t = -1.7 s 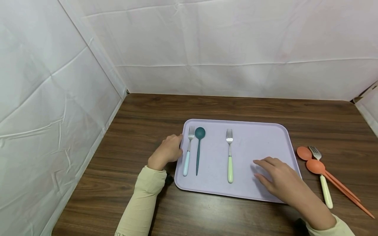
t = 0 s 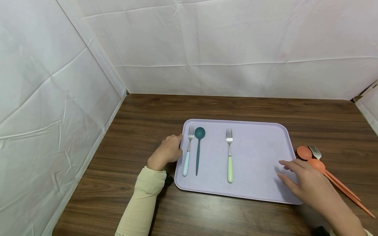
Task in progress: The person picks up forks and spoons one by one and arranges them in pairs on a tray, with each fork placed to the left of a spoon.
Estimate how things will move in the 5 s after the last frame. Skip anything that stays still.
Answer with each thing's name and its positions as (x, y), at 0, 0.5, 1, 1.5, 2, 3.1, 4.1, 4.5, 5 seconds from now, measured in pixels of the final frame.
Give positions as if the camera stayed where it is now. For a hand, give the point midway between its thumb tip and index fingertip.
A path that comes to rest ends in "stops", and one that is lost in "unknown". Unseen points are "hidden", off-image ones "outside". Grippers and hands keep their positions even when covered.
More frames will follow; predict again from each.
orange spoon: (334, 182) (334, 182) (334, 182) (334, 182) (334, 182) (328, 177) (323, 177) (320, 175) (313, 172)
right hand: (277, 169) (285, 169) (294, 171) (305, 176) (314, 175) (334, 180) (329, 180) (320, 178) (315, 177)

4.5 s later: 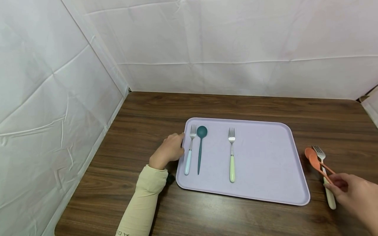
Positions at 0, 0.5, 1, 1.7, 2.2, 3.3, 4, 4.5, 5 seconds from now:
orange spoon: (328, 178) (322, 175) (316, 174) (305, 171) (296, 170) (280, 166) (270, 168) (262, 168) (257, 169)
right hand: (324, 179) (318, 178) (312, 176) (302, 172) (294, 170) (278, 166) (268, 167) (260, 168) (256, 168)

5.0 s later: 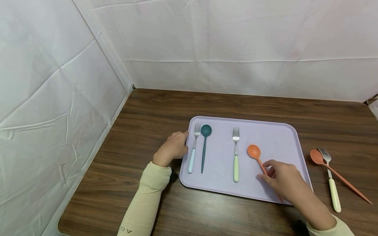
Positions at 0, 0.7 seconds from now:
orange spoon: (263, 170) (256, 169)
right hand: (260, 168) (254, 178)

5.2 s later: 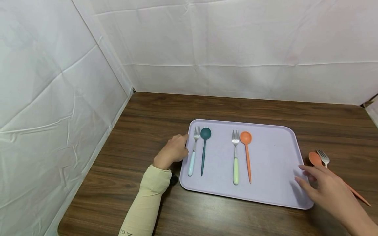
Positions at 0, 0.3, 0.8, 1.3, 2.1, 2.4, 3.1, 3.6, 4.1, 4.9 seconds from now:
fork with pale yellow handle: (326, 165) (326, 165) (326, 165) (327, 180) (327, 178) (325, 173) (324, 159) (318, 161) (307, 161) (299, 160)
orange spoon: (320, 163) (320, 163) (320, 163) (320, 163) (330, 172) (331, 166) (313, 157) stops
right hand: (294, 172) (301, 172) (317, 175) (325, 185) (329, 180) (326, 176) (324, 161) (317, 163) (306, 163) (297, 162)

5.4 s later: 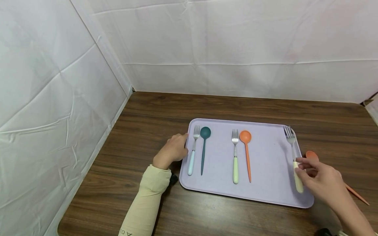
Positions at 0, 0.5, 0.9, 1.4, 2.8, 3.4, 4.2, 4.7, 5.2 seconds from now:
fork with pale yellow handle: (294, 160) (287, 162) (283, 163) (280, 163) stops
right hand: (292, 162) (286, 164) (282, 165) (279, 164) (280, 168) (291, 167) (302, 170) (311, 170) (317, 170)

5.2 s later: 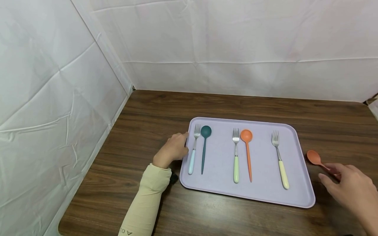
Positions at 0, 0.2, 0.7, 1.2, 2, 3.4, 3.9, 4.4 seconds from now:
orange spoon: (329, 170) (329, 170) (329, 170) (333, 174) (333, 175) (318, 172) (312, 169) (306, 168)
right hand: (319, 169) (325, 169) (329, 171) (335, 177) (332, 176) (317, 172) (310, 171) (305, 170)

